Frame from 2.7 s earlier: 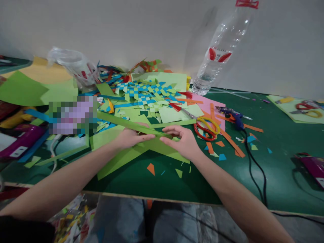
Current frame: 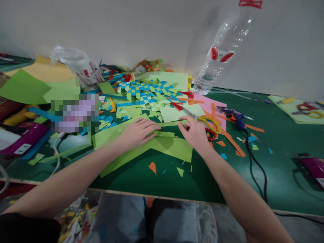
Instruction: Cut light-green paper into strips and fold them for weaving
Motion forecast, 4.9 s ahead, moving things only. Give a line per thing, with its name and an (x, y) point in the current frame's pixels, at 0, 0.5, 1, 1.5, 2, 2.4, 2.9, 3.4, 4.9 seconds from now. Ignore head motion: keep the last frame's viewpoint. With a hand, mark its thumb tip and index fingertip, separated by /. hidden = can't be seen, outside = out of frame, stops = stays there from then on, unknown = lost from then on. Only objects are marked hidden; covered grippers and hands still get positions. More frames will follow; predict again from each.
red and yellow scissors: (205, 123) (205, 123) (202, 122) (208, 112) (208, 104) (194, 123) (194, 132) (192, 131) (190, 133)
thin pale-green paper strip: (172, 124) (175, 124) (178, 124) (180, 123) (180, 122) (176, 123) stops
left hand: (156, 134)/(160, 129) (151, 133)/(155, 132) (157, 138)/(163, 129) (155, 140)/(161, 135) (157, 140)/(164, 135) (158, 146)/(167, 135) (157, 140)/(164, 131) stops
right hand: (179, 123)/(179, 121) (203, 116)/(207, 110) (198, 125)/(204, 122) (205, 119)/(214, 110) (206, 114)/(213, 104) (194, 129)/(194, 118) (197, 139)/(193, 126) (195, 138)/(191, 126) (194, 137)/(189, 127)

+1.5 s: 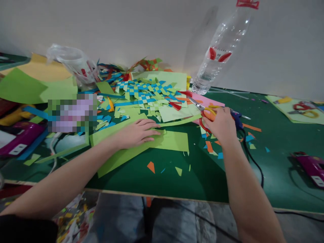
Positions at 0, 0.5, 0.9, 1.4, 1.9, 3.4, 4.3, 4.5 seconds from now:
red and yellow scissors: (206, 111) (205, 103) (192, 123) (192, 131) (190, 131) (188, 132) (183, 134) (183, 134)
left hand: (154, 139)/(160, 134) (155, 140)/(163, 134) (156, 146)/(166, 135) (156, 140)/(163, 130) (155, 138)/(162, 129) (155, 140)/(163, 131) stops
right hand: (204, 118)/(212, 110) (204, 113)/(211, 104) (192, 129)/(192, 118) (195, 138)/(192, 125) (194, 138)/(190, 125) (193, 136)/(187, 127) (187, 140)/(185, 130) (188, 139)/(185, 131)

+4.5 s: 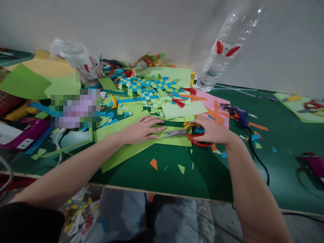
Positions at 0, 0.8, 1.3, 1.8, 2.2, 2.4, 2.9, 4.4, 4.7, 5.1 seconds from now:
folded light-green paper strip: (155, 134) (154, 134) (153, 134) (153, 134) (157, 135) (156, 135) (154, 137) (151, 139) stops
red and yellow scissors: (188, 132) (188, 131) (185, 132) (182, 132) (185, 133) (187, 133) (185, 133) (177, 137) (179, 136) (180, 135)
left hand: (159, 138)/(166, 128) (152, 130)/(162, 128) (149, 128)/(163, 129) (147, 128)/(162, 129) (155, 129)/(166, 127) (154, 134)/(164, 129) (155, 134)/(165, 131) (154, 133)/(165, 131) (158, 131)/(166, 126) (153, 134)/(162, 132)
right hand: (192, 137)/(188, 128) (191, 137)/(190, 129) (188, 137)/(183, 127) (186, 138)/(180, 126) (189, 137)/(184, 128) (190, 137)/(186, 129) (188, 138)/(185, 129) (183, 142)/(176, 130) (185, 141)/(179, 130) (186, 141)/(182, 132)

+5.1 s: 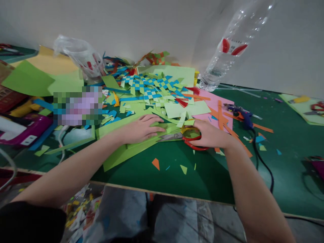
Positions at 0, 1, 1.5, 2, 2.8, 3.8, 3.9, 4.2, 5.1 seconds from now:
folded light-green paper strip: (153, 139) (152, 139) (152, 138) (152, 138) (151, 138) (149, 140) (149, 140) (151, 134) (164, 129)
red and yellow scissors: (182, 135) (178, 136) (175, 138) (171, 140) (164, 144) (158, 149) (158, 149) (167, 142) (201, 110)
left hand: (156, 134)/(164, 131) (154, 131)/(165, 130) (154, 131)/(166, 130) (155, 132)/(165, 130) (156, 133)/(156, 134) (153, 131)/(162, 130) (153, 131)/(162, 130) (154, 125)/(158, 121) (158, 137)/(159, 127)
right hand: (189, 141)/(184, 132) (184, 141)/(179, 128) (180, 143)/(175, 132) (176, 146)/(173, 138) (170, 149)/(168, 140) (165, 154)/(161, 141) (165, 154)/(160, 141) (175, 146)/(169, 135) (200, 115)/(207, 109)

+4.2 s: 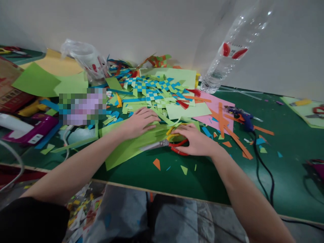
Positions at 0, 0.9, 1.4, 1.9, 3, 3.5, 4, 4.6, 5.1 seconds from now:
folded light-green paper strip: (153, 135) (165, 130) (165, 128) (163, 127) (162, 108) (159, 106) (157, 103) (160, 105) (156, 103)
red and yellow scissors: (168, 143) (203, 111) (215, 105) (207, 108) (204, 113) (205, 114) (205, 114) (208, 115) (208, 115)
left hand: (156, 126)/(159, 122) (159, 137)/(161, 128) (158, 133)/(161, 127) (159, 127)/(163, 119) (141, 105)/(146, 109) unknown
right hand: (176, 147)/(170, 136) (201, 116)/(208, 111) (212, 113)/(220, 107) (205, 115)/(210, 108) (202, 118)/(207, 112) (201, 117)/(208, 114) (202, 120)/(208, 114) (197, 118)/(194, 113) (188, 122)/(187, 116)

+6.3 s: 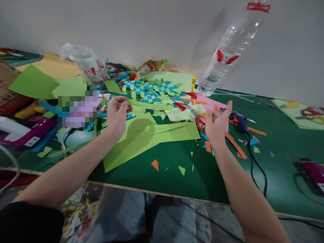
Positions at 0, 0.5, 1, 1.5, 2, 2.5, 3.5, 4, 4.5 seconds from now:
folded light-green paper strip: (151, 105) (149, 109) (162, 127) (165, 128) (165, 122) (165, 126) stops
left hand: (127, 102)/(126, 100) (133, 100)/(128, 102) (152, 124)/(149, 123) (153, 130)/(151, 129) (147, 119)/(151, 115) (148, 124)/(151, 124) (155, 130)/(158, 128) (153, 126)/(155, 127) (156, 130)/(156, 130)
right hand: (209, 111)/(232, 99) (213, 114)/(226, 102) (177, 133)/(174, 118) (177, 132)/(176, 132) (188, 123)/(183, 121) (186, 124)/(179, 122) (189, 126)/(183, 129) (177, 134)/(177, 133) (180, 127)/(181, 126)

